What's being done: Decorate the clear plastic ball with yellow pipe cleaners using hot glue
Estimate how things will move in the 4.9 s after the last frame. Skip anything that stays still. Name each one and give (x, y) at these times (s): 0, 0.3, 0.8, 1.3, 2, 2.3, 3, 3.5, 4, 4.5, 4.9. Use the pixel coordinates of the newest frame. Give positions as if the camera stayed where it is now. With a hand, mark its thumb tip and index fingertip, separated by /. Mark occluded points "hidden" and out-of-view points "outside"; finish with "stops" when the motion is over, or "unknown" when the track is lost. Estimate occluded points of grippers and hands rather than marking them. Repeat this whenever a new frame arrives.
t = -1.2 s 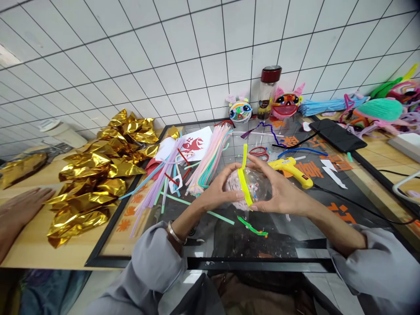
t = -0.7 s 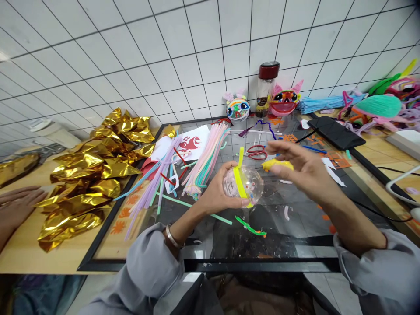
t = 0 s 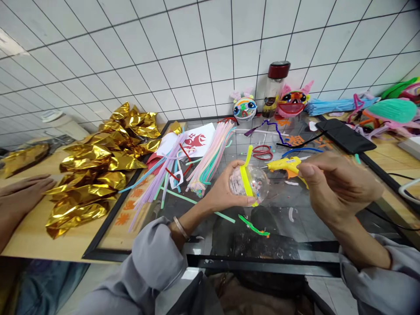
yellow hot glue gun: (289, 165) (289, 165) (289, 166) (299, 147) (287, 152) (287, 153) (283, 154) stops
left hand: (257, 204)/(246, 167) (256, 203)/(244, 166) (252, 194)/(237, 162) (254, 194)/(239, 162) (258, 198)/(246, 163) stops
right hand: (302, 163)/(300, 171) (305, 148)/(308, 154) (281, 175)/(298, 171) (293, 158)/(300, 157) (284, 165)/(303, 169) (286, 164)/(303, 168) (284, 166)/(300, 168) (289, 166)/(304, 172) stops

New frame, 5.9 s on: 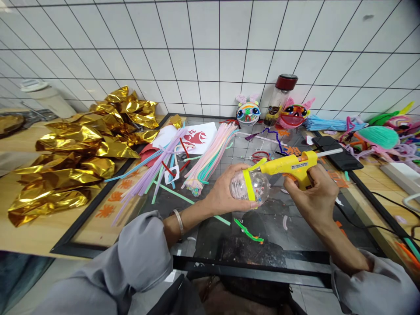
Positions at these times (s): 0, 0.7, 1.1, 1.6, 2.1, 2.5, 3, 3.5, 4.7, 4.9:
right hand: (290, 177)/(304, 186) (291, 178)/(306, 187) (291, 177)/(306, 188) (292, 179)/(308, 189) (293, 178)/(308, 189) (293, 179)/(309, 190) (294, 178)/(310, 189) (294, 178)/(313, 191) stops

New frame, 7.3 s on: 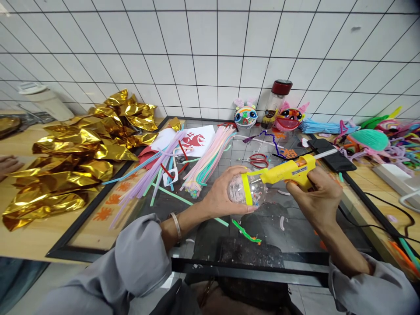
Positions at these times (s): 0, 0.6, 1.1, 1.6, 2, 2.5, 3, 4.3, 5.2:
clear plastic ball with yellow pipe cleaner band: (247, 191) (246, 188) (243, 188) stops
yellow hot glue gun: (293, 170) (292, 165) (283, 173) stops
left hand: (255, 212)/(250, 174) (254, 208)/(247, 172) (252, 205)/(243, 170) (248, 202)/(239, 167) (247, 201)/(238, 168) (249, 206)/(243, 170) (250, 207)/(244, 170) (249, 208)/(243, 165) (249, 208)/(246, 171)
right hand: (291, 180)/(303, 190) (285, 175)/(297, 183) (282, 178)/(291, 178) (256, 157)/(264, 147) (261, 164)/(269, 152) (256, 173)/(249, 158) (256, 181)/(250, 182) (256, 198)/(245, 197) (255, 195)/(246, 196)

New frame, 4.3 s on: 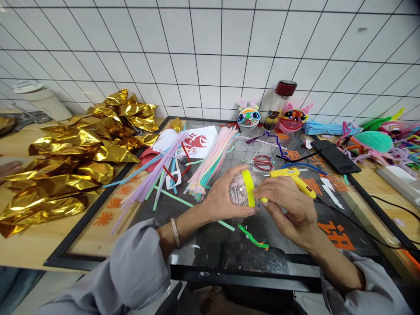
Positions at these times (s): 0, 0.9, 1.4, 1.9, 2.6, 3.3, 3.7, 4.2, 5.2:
yellow hot glue gun: (292, 177) (292, 177) (292, 177) (292, 177) (292, 177) (292, 177) (292, 177) (292, 177) (299, 161)
left hand: (255, 213)/(249, 168) (257, 212)/(254, 174) (255, 211)/(253, 172) (256, 211)/(257, 181) (254, 213)/(257, 180) (254, 205)/(245, 172) (254, 206)/(246, 172) (251, 201)/(241, 170) (251, 201)/(241, 171)
right hand: (264, 202)/(254, 202) (263, 200)/(254, 201) (263, 200)/(254, 201) (262, 199)/(255, 200) (263, 199)/(255, 197) (265, 192)/(259, 185) (267, 188)/(264, 192) (304, 165)/(301, 164) (288, 172)/(297, 165)

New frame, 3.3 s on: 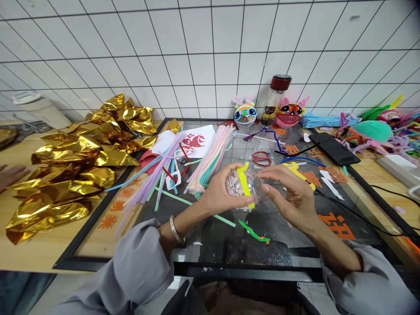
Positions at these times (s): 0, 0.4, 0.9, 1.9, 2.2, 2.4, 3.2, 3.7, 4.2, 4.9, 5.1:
yellow hot glue gun: (293, 170) (293, 170) (293, 170) (294, 154) (289, 158) (289, 159) (286, 161) stops
right hand: (263, 187)/(256, 180) (264, 182)/(262, 187) (302, 158)/(300, 158) (286, 166)/(295, 159) (284, 170)/(296, 164) (282, 171)/(295, 167) (282, 172)/(293, 169) stops

